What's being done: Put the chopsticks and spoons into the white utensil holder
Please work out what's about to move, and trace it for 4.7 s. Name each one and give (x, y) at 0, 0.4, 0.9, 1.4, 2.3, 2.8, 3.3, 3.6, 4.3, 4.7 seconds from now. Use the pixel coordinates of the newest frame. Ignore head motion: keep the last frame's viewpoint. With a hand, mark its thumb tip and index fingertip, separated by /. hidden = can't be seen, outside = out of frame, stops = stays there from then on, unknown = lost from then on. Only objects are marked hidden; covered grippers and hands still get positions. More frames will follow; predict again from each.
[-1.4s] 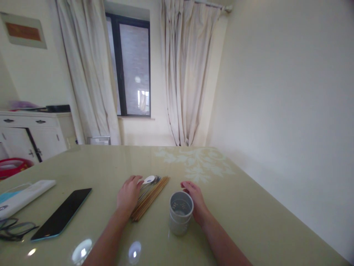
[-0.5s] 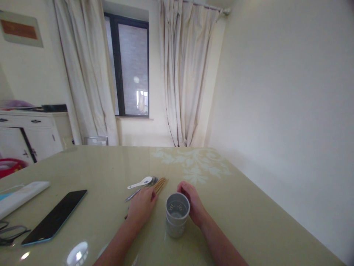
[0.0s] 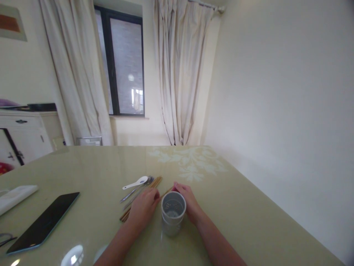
wooden chopstick: (165, 194) (183, 177) (184, 185) (177, 189) (173, 187) stops
wooden chopstick: hidden hidden hidden (157, 198) (199, 170) (181, 185) (175, 188) stops
wooden chopstick: hidden hidden hidden hidden hidden hidden (163, 193) (166, 191) (186, 181) (177, 188)
left hand: (157, 198)/(158, 200) (157, 187)/(158, 188) (149, 194)/(149, 197) (155, 198)/(153, 203) (149, 189)/(150, 192) (148, 195)/(148, 197) (160, 196)/(160, 200) (168, 191)/(168, 196) (147, 193)/(147, 197) (153, 194)/(152, 198)
right hand: (173, 181)/(173, 193) (192, 170)/(188, 173) (188, 172)/(184, 174) (176, 179)/(177, 185) (205, 166)/(203, 168) (182, 175)/(182, 180) (170, 184)/(169, 194) (169, 183)/(168, 191) (188, 171)/(186, 174) (182, 174)/(177, 183)

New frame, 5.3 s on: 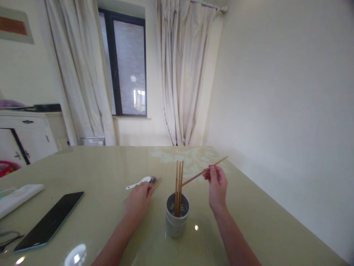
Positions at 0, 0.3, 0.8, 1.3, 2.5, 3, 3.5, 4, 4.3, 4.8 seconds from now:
wooden chopstick: (205, 171) (200, 177) (185, 185) (184, 187) (184, 187) (184, 187) (184, 187) hidden hidden hidden
wooden chopstick: hidden hidden (154, 196) (166, 189) (189, 184) (186, 188) (186, 188) (186, 188) (186, 188) hidden
wooden chopstick: hidden hidden hidden hidden hidden (155, 191) (174, 184) (212, 175) (192, 185) (187, 187)
small round metal spoon: hidden hidden hidden (149, 190) (149, 190) (149, 190) (149, 190) (149, 190) (155, 188) (156, 176)
left hand: (151, 188)/(152, 191) (148, 193)/(148, 196) (153, 196)/(154, 197) (165, 189)/(164, 190) (147, 193)/(146, 193) (154, 190)/(154, 194) (164, 187)/(167, 187) (141, 191)/(141, 193) (144, 191)/(144, 194) (149, 181)/(151, 182)
right hand: (211, 165)/(208, 168) (210, 167)/(206, 167) (185, 177)/(184, 182) (185, 174)/(180, 186) (192, 172)/(190, 175) (194, 172)/(187, 183) (185, 174)/(184, 179) (224, 165)/(218, 165) (197, 170)/(193, 174) (190, 175)/(191, 189)

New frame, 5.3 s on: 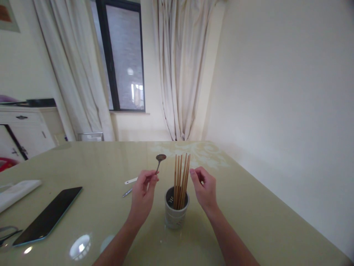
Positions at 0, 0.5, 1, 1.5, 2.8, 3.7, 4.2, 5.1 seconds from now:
small round metal spoon: (157, 168) (178, 180) (185, 182) (172, 179) (176, 180) stops
white ceramic spoon: (132, 180) (132, 180) (132, 180) (132, 180) (170, 177) (224, 169) (180, 185) (181, 200)
long oval metal spoon: (128, 192) (128, 192) (128, 192) (128, 192) (128, 192) (128, 192) (128, 192) (142, 178)
left hand: (156, 176)/(156, 174) (169, 186)/(172, 180) (169, 186)/(175, 189) (171, 187)/(176, 189) (163, 180)/(166, 179) (167, 181)/(178, 185) (176, 191)/(177, 186) (140, 179)/(140, 182)
right hand: (191, 169)/(193, 181) (192, 174)/(188, 175) (193, 171)/(190, 175) (181, 178)/(180, 173) (178, 174)/(176, 179) (233, 160)/(229, 164) (182, 180)/(183, 181) (188, 176)/(183, 182)

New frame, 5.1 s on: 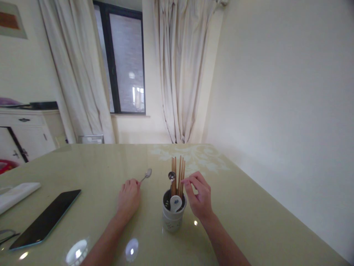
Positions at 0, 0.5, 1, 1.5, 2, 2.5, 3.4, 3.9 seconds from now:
white utensil holder: (174, 212) (174, 212) (175, 210) (176, 208) (178, 207) (184, 186) (211, 177) (211, 177)
long oval metal spoon: (141, 181) (195, 183) (191, 188) (191, 191) (187, 188) (217, 162) stops
left hand: (139, 182)/(139, 185) (168, 204)/(168, 189) (182, 215)/(171, 180) (184, 219)/(178, 183) (184, 223)/(181, 191) (173, 206)/(168, 187) (174, 210)/(178, 196) (169, 212)/(181, 200)
right hand: (187, 179)/(182, 186) (204, 174)/(197, 180) (192, 174)/(190, 184) (196, 173)/(191, 184) (193, 176)/(183, 184) (177, 185)/(185, 174) (167, 189)/(170, 174) (150, 214)/(150, 207)

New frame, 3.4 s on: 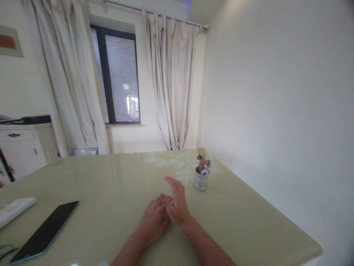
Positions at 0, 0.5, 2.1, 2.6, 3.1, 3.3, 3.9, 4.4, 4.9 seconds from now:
white utensil holder: (202, 179) (202, 179) (202, 179) (202, 179) (202, 179) (199, 178) (171, 189) (153, 208) (157, 216)
right hand: (162, 192)/(164, 178) (147, 218)/(147, 212) (147, 209)/(147, 208) (217, 172)/(219, 167) unknown

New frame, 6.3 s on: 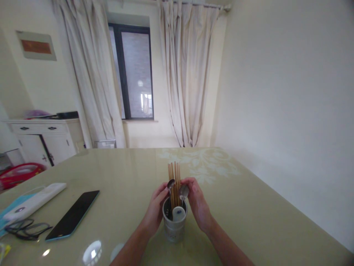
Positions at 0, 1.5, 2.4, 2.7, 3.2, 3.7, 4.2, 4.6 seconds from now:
small round metal spoon: (171, 191) (176, 194) (193, 201) (195, 200) (192, 198) (191, 197) (186, 194) (183, 192)
bundle of wooden chopsticks: (175, 187) (174, 190) (158, 172) (139, 161) (147, 180) (152, 198) (158, 191) (160, 188)
left hand: (172, 188)/(173, 185) (182, 195)/(184, 190) (160, 165)/(160, 166) (145, 155)/(143, 157) (153, 175)/(150, 176) (163, 195)/(161, 194) (159, 195)/(159, 185) (161, 198)/(164, 185)
right hand: (193, 185)/(183, 184) (181, 194)/(177, 191) (184, 195)/(180, 197) (184, 194)/(180, 195) stops

